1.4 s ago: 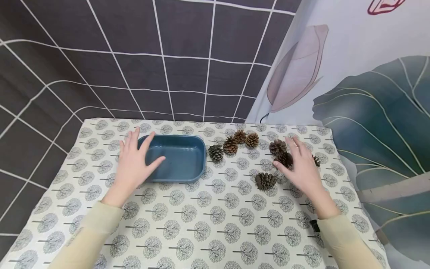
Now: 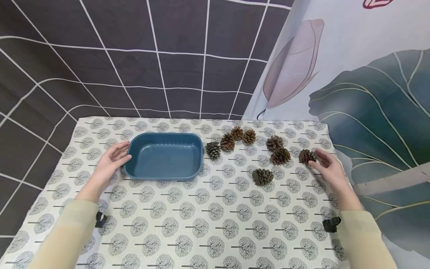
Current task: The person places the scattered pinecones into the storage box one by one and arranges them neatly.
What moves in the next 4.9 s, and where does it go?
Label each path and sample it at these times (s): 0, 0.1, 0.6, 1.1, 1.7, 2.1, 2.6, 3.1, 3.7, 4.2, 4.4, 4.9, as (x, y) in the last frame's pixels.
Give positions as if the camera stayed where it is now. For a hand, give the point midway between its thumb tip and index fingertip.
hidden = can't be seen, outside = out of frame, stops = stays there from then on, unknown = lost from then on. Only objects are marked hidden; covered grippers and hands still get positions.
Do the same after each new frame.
small brown pinecone: (306, 156) (306, 156) (306, 156) (305, 156) (298, 149) (283, 143) (253, 139) (223, 143) (188, 153) (165, 161) (158, 163) (144, 169)
right hand: (318, 154) (317, 155) (315, 156) (316, 155) (311, 148) (294, 141) (264, 136) (231, 138) (194, 148) (170, 157) (162, 159) (145, 166)

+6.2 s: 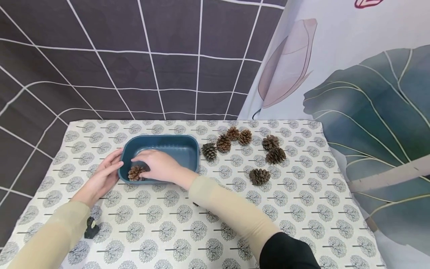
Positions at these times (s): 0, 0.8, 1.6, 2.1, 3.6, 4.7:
large dark brown pinecone: (259, 176) (259, 176) (259, 176) (259, 176) (258, 173) (229, 161)
right hand: (136, 169) (171, 155) (238, 160) (261, 167) (266, 173) (239, 156)

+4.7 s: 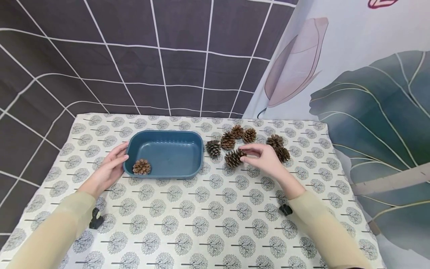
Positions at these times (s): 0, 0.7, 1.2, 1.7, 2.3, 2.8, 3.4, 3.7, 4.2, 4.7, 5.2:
large dark brown pinecone: (234, 158) (202, 150) (180, 156) (166, 163) (162, 164) (157, 165) stops
right hand: (244, 154) (209, 143) (184, 150) (168, 158) (158, 163) (153, 165) (155, 164) (152, 165) (156, 159) (170, 151) (202, 142)

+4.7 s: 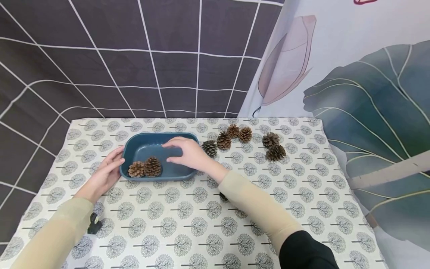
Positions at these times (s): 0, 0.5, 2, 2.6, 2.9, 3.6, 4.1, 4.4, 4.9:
round brown pinecone: (275, 153) (275, 153) (275, 153) (276, 154) (276, 154) (278, 152) (273, 148) (260, 144) (231, 139)
right hand: (166, 153) (197, 142) (274, 150) (277, 153) (277, 153) (281, 151) (276, 146) (265, 142) (236, 138)

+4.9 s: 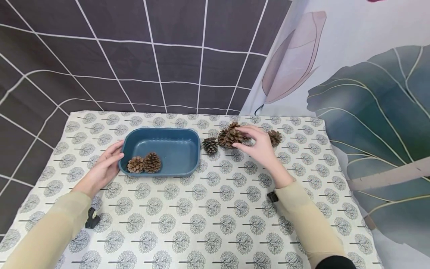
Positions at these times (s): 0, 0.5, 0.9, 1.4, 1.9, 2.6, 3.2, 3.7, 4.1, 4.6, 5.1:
round brown pinecone: (233, 137) (203, 141) (183, 150) (171, 161) (168, 163) stops
right hand: (238, 136) (206, 137) (185, 147) (170, 160) (168, 163) (168, 161) (192, 143) (222, 131) (244, 127) (264, 127) (275, 131)

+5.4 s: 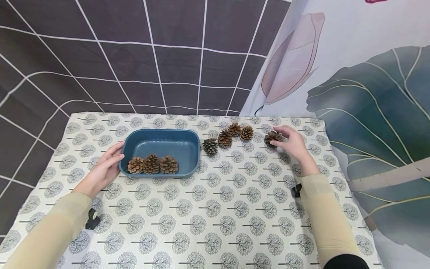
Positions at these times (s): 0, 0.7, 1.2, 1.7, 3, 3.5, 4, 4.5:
grayish brown pinecone: (273, 139) (273, 139) (269, 136) (250, 134) (195, 142) (187, 152) (186, 158) (185, 162)
right hand: (276, 135) (277, 136) (273, 132) (255, 129) (195, 140) (186, 150) (184, 157) (184, 163)

